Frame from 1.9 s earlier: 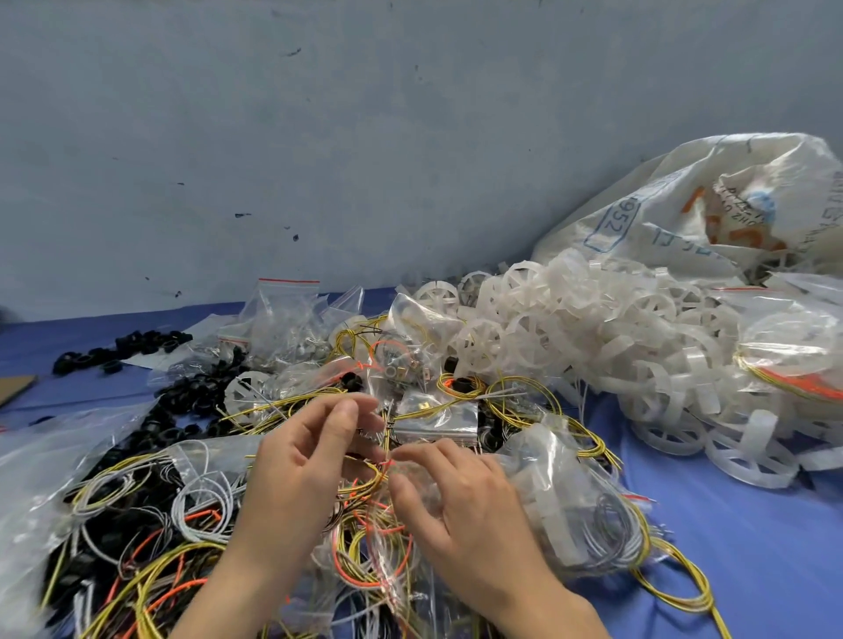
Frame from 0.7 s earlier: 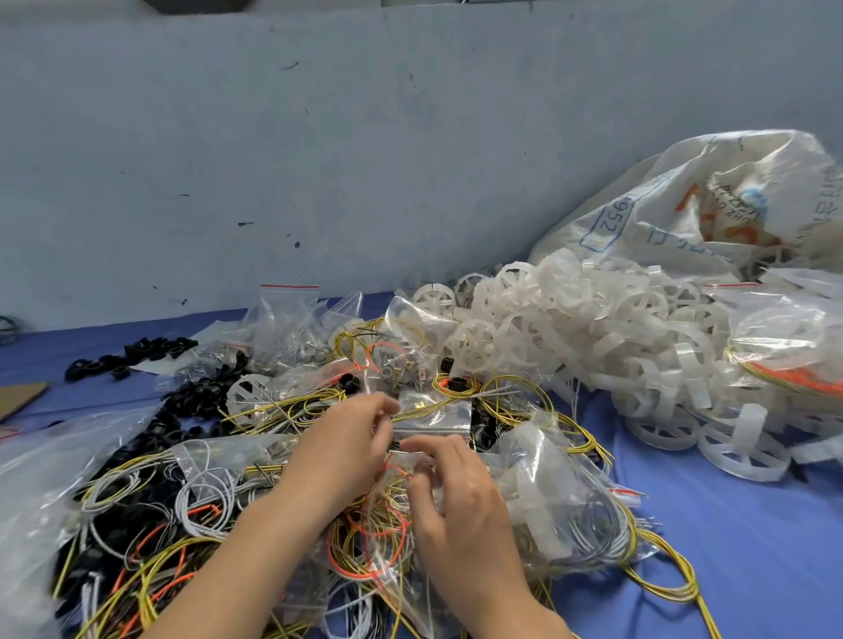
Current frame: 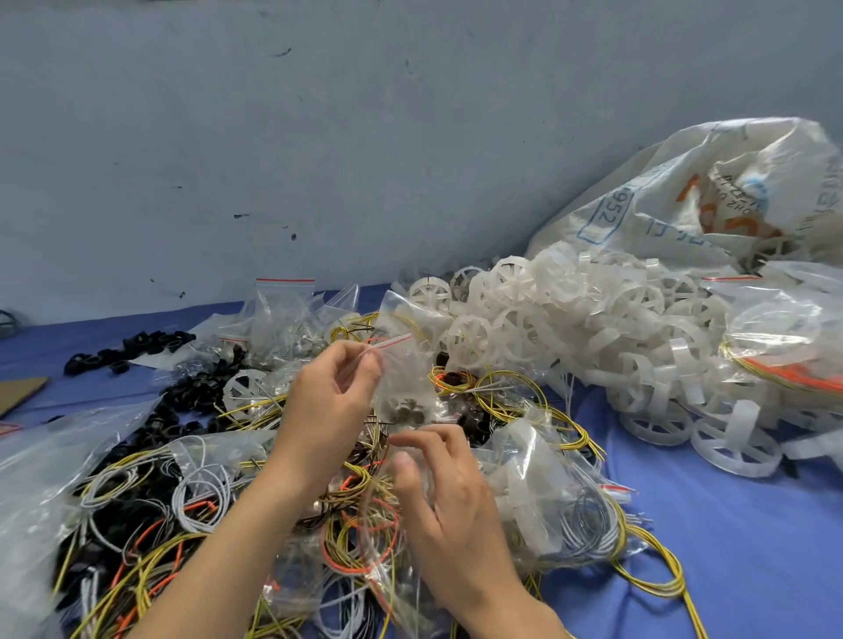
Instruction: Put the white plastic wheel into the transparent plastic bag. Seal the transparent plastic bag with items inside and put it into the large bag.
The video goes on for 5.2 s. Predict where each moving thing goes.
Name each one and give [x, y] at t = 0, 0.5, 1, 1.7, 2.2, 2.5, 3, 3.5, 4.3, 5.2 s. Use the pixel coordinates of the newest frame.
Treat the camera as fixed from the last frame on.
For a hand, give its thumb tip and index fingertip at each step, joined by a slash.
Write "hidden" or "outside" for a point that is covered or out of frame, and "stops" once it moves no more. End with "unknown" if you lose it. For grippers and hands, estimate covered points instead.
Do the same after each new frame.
small zip bag of metal parts: [402, 385] [376, 392] [396, 487] [353, 459] [300, 550] [367, 547] hidden hidden hidden hidden
clear zip bag with white wheel and cables: [533, 498] [515, 522] [515, 522] [515, 522] [504, 526] [522, 535] [543, 537] [545, 553] [455, 541] outside
left hand: [376, 351]/[384, 361] [368, 337]/[379, 355] [370, 542]/[372, 538] [356, 421]/[393, 410] [298, 553]/[322, 554] [366, 546]/[380, 566] [429, 479]/[444, 484] [418, 495]/[437, 478] [381, 529]/[379, 550] [225, 432]/[231, 434]
right hand: [396, 454]/[383, 440] [352, 469]/[358, 449] [384, 468]/[385, 431] [344, 478]/[347, 399] [348, 523]/[359, 477] [388, 484]/[381, 470] [371, 459]/[365, 441] [384, 430]/[383, 416] [415, 361]/[397, 387] [465, 410]/[440, 374]

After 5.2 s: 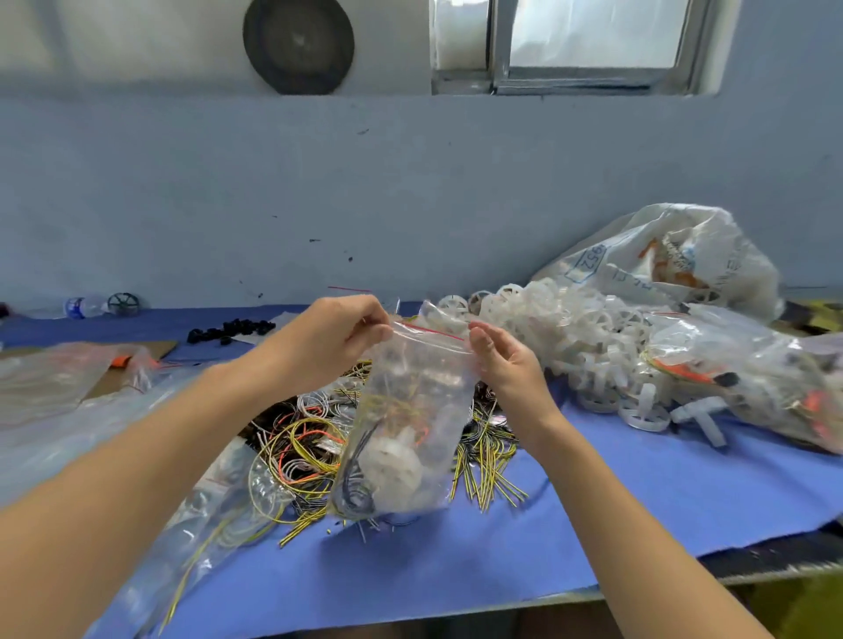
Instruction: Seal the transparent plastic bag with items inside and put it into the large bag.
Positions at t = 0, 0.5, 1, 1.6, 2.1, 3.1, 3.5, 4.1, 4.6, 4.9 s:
clear zip bag with white wheel and cables: [406, 424] [397, 429] [395, 438] [394, 434] [395, 435] [409, 424] [408, 422] [406, 430] stops
left hand: [388, 328]/[387, 331] [347, 340]/[354, 337] [432, 342]/[427, 337] [433, 328]/[428, 336] [451, 333]/[437, 342] [393, 336]/[383, 347] [374, 332]/[371, 342] [384, 330]/[386, 334] [385, 319]/[391, 326] [382, 318]/[387, 328]
right hand: [473, 331]/[462, 327] [455, 341]/[441, 340] [448, 339]/[435, 339] [448, 334]/[435, 338] [447, 333]/[437, 336] [453, 344]/[449, 347] [450, 343]/[446, 336] [407, 340]/[410, 344] [388, 327]/[392, 329] [388, 327]/[390, 329]

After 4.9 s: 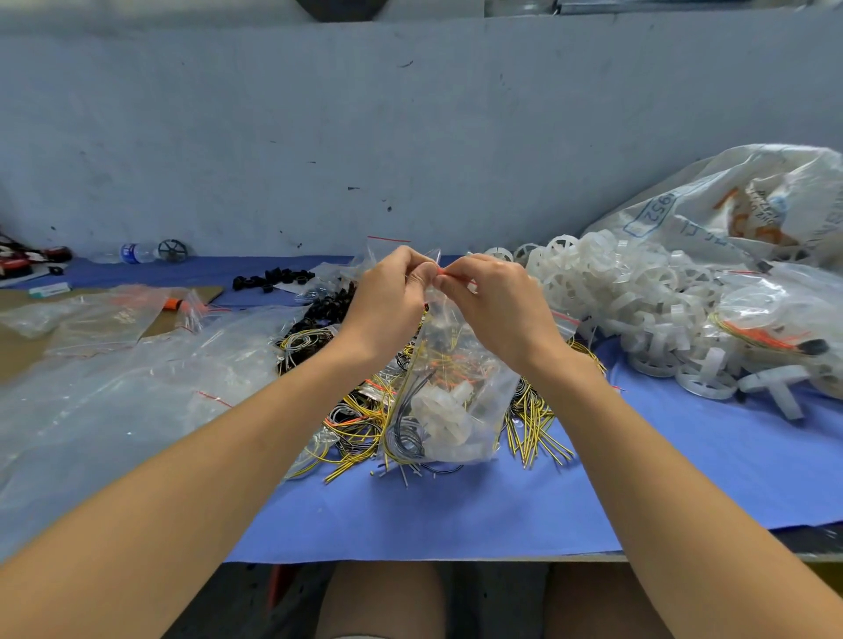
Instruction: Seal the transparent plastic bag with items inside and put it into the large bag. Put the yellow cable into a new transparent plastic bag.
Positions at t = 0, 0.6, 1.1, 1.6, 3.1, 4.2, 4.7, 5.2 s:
clear zip bag with white wheel and cables: [448, 379] [447, 366] [450, 362] [554, 271] [722, 297] hidden hidden hidden
left hand: [431, 260]/[436, 272] [393, 259]/[399, 270] [391, 254]/[400, 269] [517, 121]/[528, 138] [702, 243]/[694, 250] [307, 285]/[302, 297] [219, 318]/[218, 326] [171, 342]/[173, 351]
right hand: [437, 271]/[439, 274] [490, 285]/[488, 289] [527, 283]/[524, 285] [697, 181]/[691, 184] [805, 261]/[802, 266] [336, 267]/[334, 270] [247, 315]/[240, 317] [191, 413]/[194, 378]

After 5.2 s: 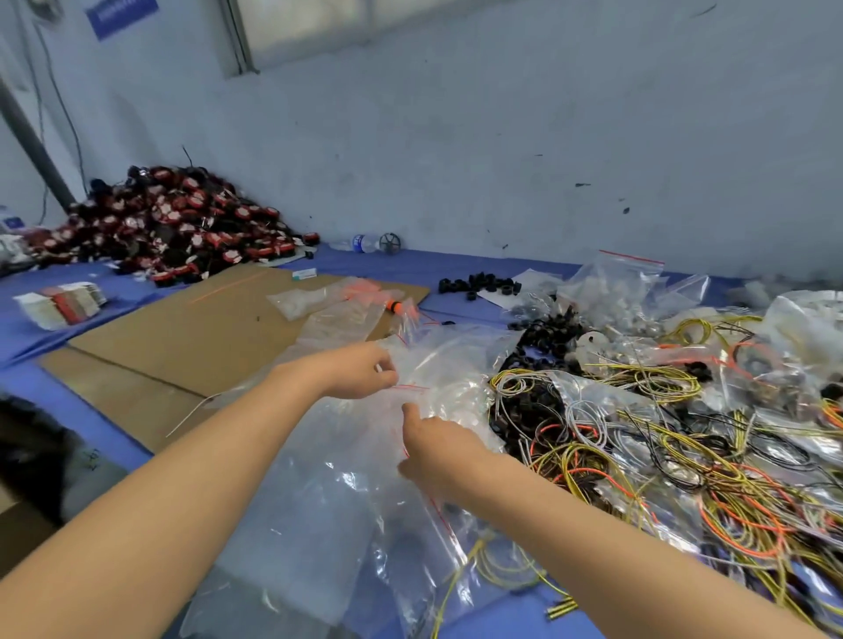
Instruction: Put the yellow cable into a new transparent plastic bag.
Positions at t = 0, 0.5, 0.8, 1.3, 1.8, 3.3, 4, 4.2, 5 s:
empty clear zip bag: [369, 507] [351, 507] [398, 457] [492, 408] [584, 395] outside outside stops
stack of empty clear zip bags: [342, 520] [342, 520] [382, 474] [474, 413] [514, 379] [537, 389] stops
left hand: [398, 375]/[397, 379] [402, 378]/[401, 382] [385, 375]/[385, 380] [435, 420]/[426, 397] [468, 386]/[462, 374] [797, 476]/[800, 493] [757, 470]/[787, 493] [764, 475]/[786, 495] [770, 480]/[778, 489]
right hand: [408, 458]/[412, 414] [381, 485]/[408, 452] [461, 418]/[465, 432] [551, 370]/[552, 395] [647, 355]/[630, 375] [770, 500]/[765, 462] [779, 498]/[760, 475] [781, 496]/[760, 476] [786, 499]/[762, 482]

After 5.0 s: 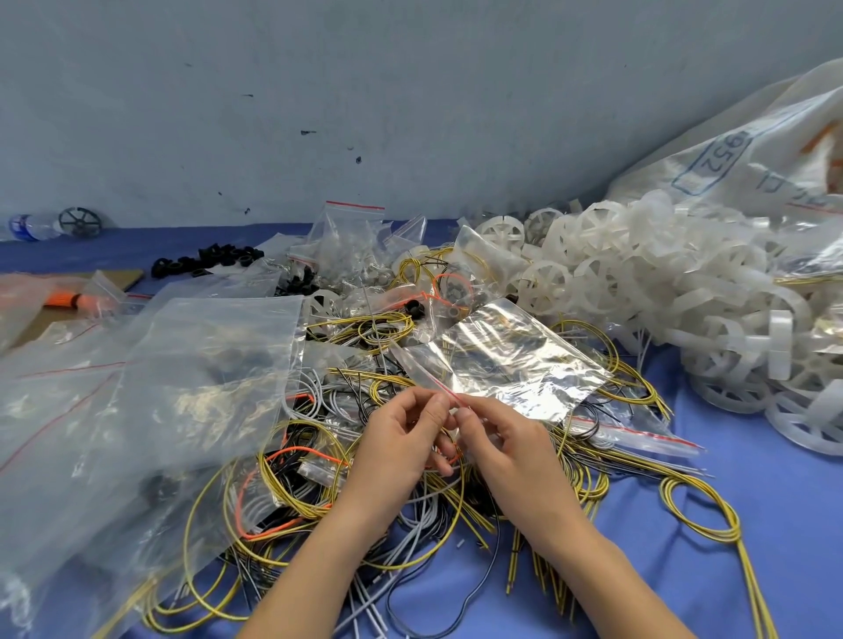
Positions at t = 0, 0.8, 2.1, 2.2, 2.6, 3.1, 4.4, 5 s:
empty clear zip bag: [510, 365] [511, 364] [513, 370] [513, 371] [511, 366] [518, 364] [542, 393] [520, 411]
left hand: [447, 399]/[457, 404] [456, 405]/[459, 416] [453, 408]/[457, 425] [456, 409]/[458, 425] [455, 413]/[451, 438] [457, 421]/[451, 445] [443, 393]/[465, 386] [474, 403]/[489, 388]
right hand: [460, 413]/[442, 403] [468, 405]/[453, 410] [459, 413]/[463, 427] [460, 414]/[465, 429] [477, 403]/[483, 418] [486, 401]/[488, 399] [402, 422]/[394, 384] [601, 333]/[621, 322]

